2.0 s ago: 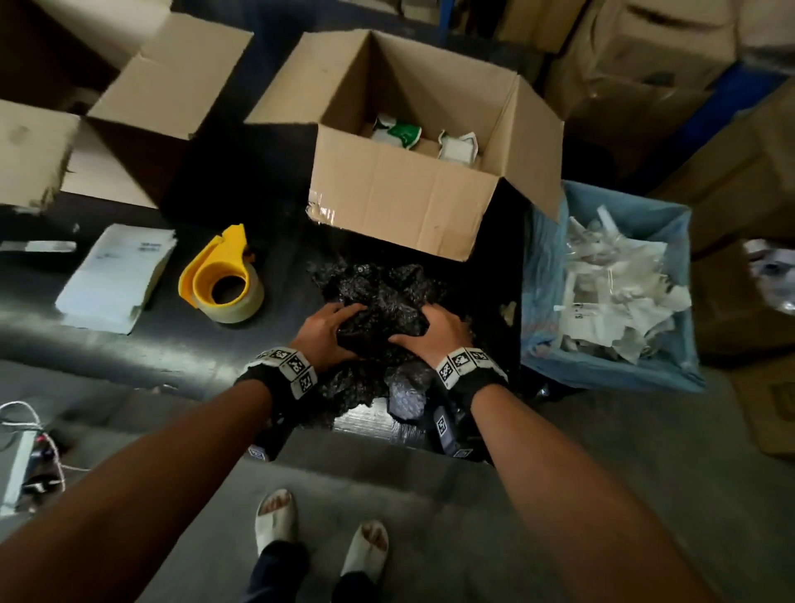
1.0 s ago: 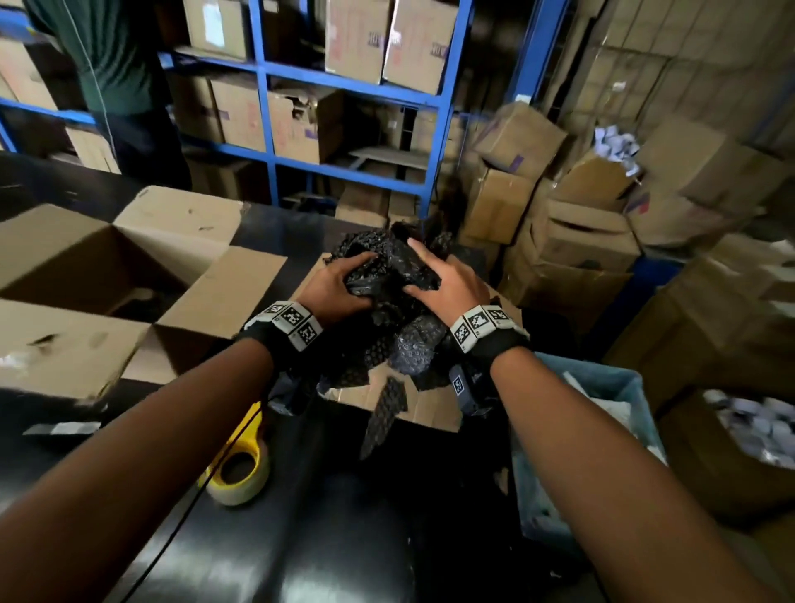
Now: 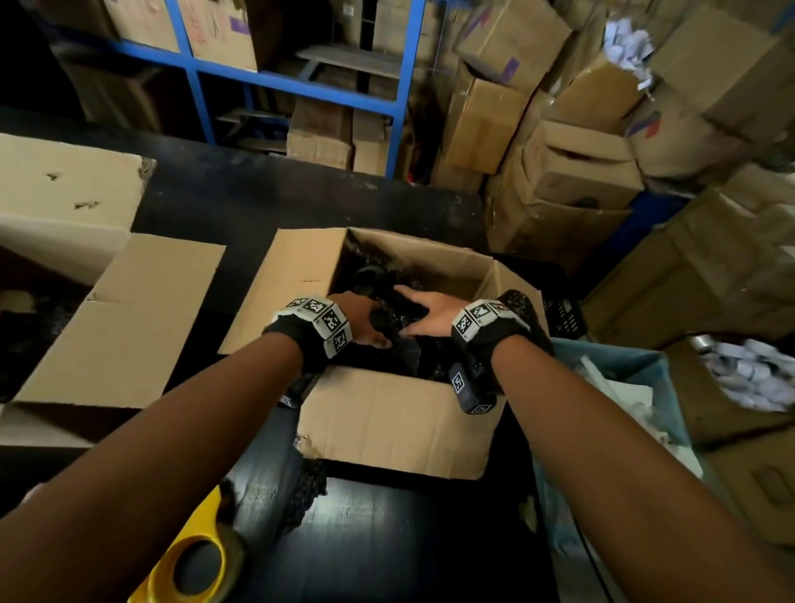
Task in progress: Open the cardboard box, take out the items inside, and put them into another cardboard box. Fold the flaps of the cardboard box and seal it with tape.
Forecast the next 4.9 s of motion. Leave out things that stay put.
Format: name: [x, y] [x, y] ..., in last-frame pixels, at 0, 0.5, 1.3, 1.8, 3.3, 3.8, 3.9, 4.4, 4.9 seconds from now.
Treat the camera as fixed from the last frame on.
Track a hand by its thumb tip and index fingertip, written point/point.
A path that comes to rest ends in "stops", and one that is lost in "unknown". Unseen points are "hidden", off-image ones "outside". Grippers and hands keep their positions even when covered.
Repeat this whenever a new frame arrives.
black bubble wrap bundle: [391, 311] [419, 326] [406, 322] [415, 338] [374, 357] [379, 331] [386, 331] [415, 334] [415, 334]
small black bubble wrap scrap: [304, 494] [304, 494] [304, 494] [304, 494] [242, 449] [412, 317] [417, 322] hidden hidden
left hand: [390, 342]/[381, 314] [408, 347]/[388, 327] [400, 352]/[386, 342] [398, 334]/[384, 328] unknown
right hand: [403, 331]/[398, 285] [492, 328]/[488, 326] [437, 345]/[445, 328] [445, 347]/[439, 327] [238, 440]/[233, 441] [408, 327]/[412, 302] [412, 333]/[419, 304] [437, 365]/[440, 375] [504, 342]/[523, 334]

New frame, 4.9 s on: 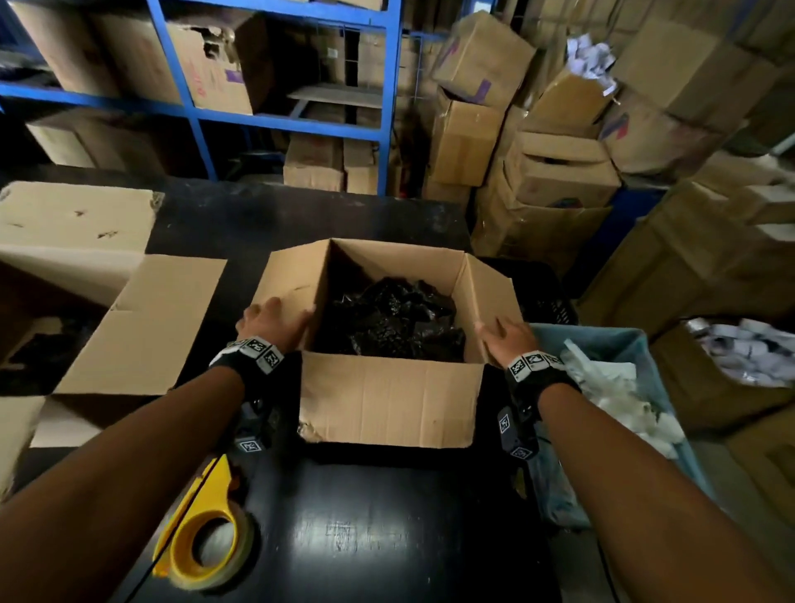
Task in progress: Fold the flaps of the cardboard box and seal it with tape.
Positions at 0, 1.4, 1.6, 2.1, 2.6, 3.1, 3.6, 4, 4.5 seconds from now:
small cardboard box: [393, 338] [404, 344] [402, 348] [406, 335] [402, 328] [407, 393] [399, 385] [401, 374] [402, 388]
left hand: [310, 312]/[278, 304] [346, 367]/[318, 336] [337, 371]/[316, 344] [278, 293]/[314, 298] [349, 332]/[318, 300] [339, 378]/[312, 367] [336, 287]/[325, 296] [339, 285]/[331, 270] [333, 281]/[338, 289]
right hand: [479, 323]/[498, 317] [456, 366]/[459, 348] [459, 376]/[457, 353] [513, 287]/[491, 300] [462, 334]/[472, 317] [473, 381]/[489, 344] [470, 298]/[478, 299] [472, 296]/[479, 270] [485, 295]/[479, 299]

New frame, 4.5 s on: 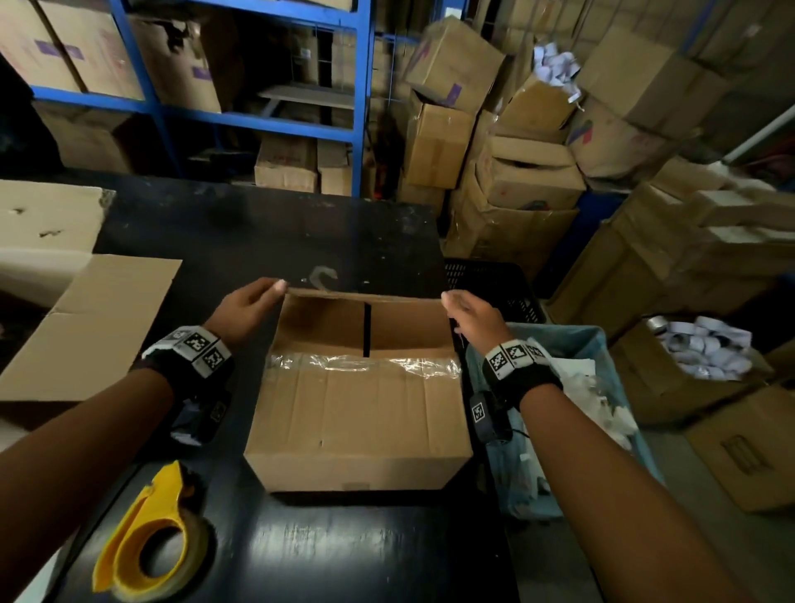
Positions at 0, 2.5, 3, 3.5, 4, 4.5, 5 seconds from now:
yellow tape dispenser: [152, 538] hidden hidden [227, 415] [305, 350] [313, 333] [335, 322]

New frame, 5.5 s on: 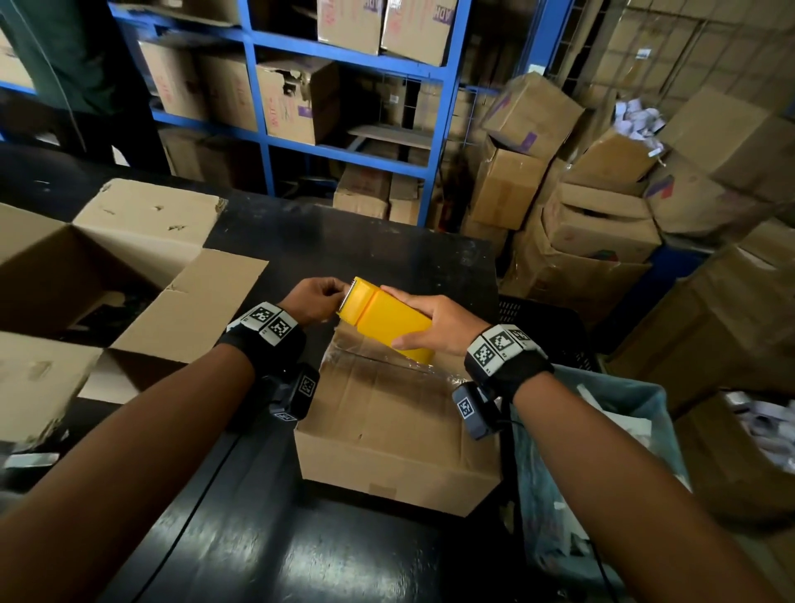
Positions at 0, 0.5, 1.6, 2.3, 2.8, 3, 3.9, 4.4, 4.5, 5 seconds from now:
yellow tape dispenser: [386, 321] [378, 319] [448, 360] [450, 366] [447, 368] [445, 369] [440, 369] [455, 376] [475, 378] [538, 399]
left hand: [349, 296]/[351, 302] [341, 293]/[342, 301] [306, 333]/[305, 339] [323, 356]/[320, 367] [318, 368]/[323, 375] [353, 342]/[354, 322] [381, 385]/[377, 355] [380, 385]/[377, 355] [380, 384]/[377, 355] [401, 393]/[390, 358]
right hand: [393, 343]/[386, 284] [380, 333]/[375, 283] [436, 337]/[440, 330] [436, 341]/[441, 338] [431, 340]/[436, 339] [428, 340]/[432, 341] [438, 350]/[434, 348] [454, 353]/[443, 345] [478, 353]/[465, 347] [541, 374]/[528, 369]

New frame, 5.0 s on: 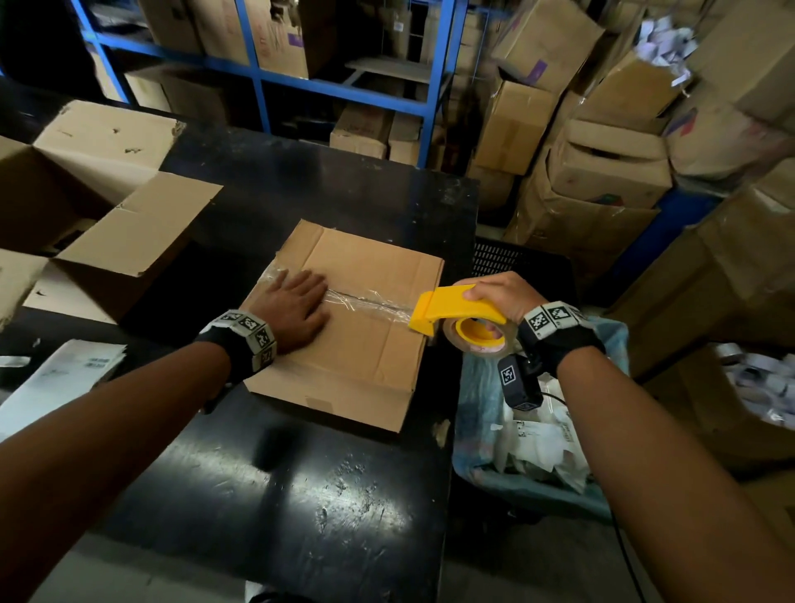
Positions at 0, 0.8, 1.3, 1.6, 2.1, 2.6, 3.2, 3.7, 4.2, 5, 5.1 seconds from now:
small cardboard box: [348, 323] [308, 295] [304, 292] stops
yellow tape dispenser: [462, 317] [394, 304] [399, 306] [406, 310] [437, 319] [430, 336] [407, 335] [410, 353] [414, 350] hidden hidden
left hand: [330, 309]/[327, 278] [319, 297]/[332, 273] [362, 340]/[364, 283] [367, 334]/[364, 284] [361, 332]/[363, 285] [365, 334]/[377, 293] [360, 333]/[382, 295] [363, 332]/[381, 295] [373, 327]/[379, 304] [290, 303]/[316, 285] [285, 293]/[307, 275]
right hand: [465, 292]/[456, 288] [403, 277]/[401, 277] [408, 279]/[404, 278] [411, 281]/[407, 277] [441, 285]/[434, 281] [434, 308]/[428, 303] [422, 302]/[417, 303] [418, 331]/[417, 329] [393, 382]/[415, 347] [335, 309]/[336, 290] [339, 308]/[342, 292]

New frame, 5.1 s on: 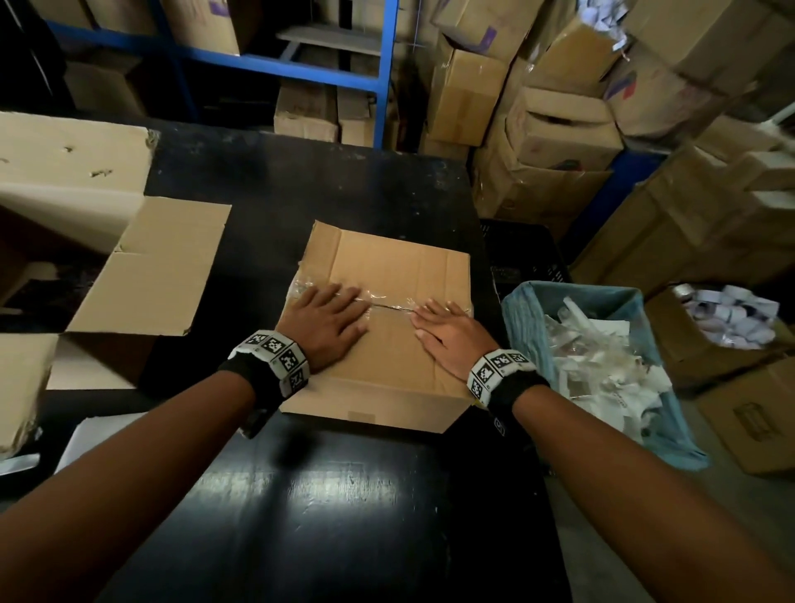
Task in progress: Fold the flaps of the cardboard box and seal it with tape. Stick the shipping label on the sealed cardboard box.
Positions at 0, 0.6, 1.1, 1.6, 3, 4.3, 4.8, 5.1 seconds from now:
small cardboard box: [379, 326] [380, 328] [378, 330] [381, 334] [367, 318] [395, 333] stops
left hand: [367, 325]/[372, 298] [321, 295]/[306, 268] [298, 286]/[293, 295] [352, 340]/[337, 303] [323, 305]/[294, 263] unknown
right hand: [420, 329]/[411, 310] [455, 310]/[466, 289] [460, 308]/[461, 318] [459, 307]/[469, 276] [440, 314]/[451, 280] [202, 468]/[186, 485] [102, 479]/[120, 493] [107, 490]/[116, 501]

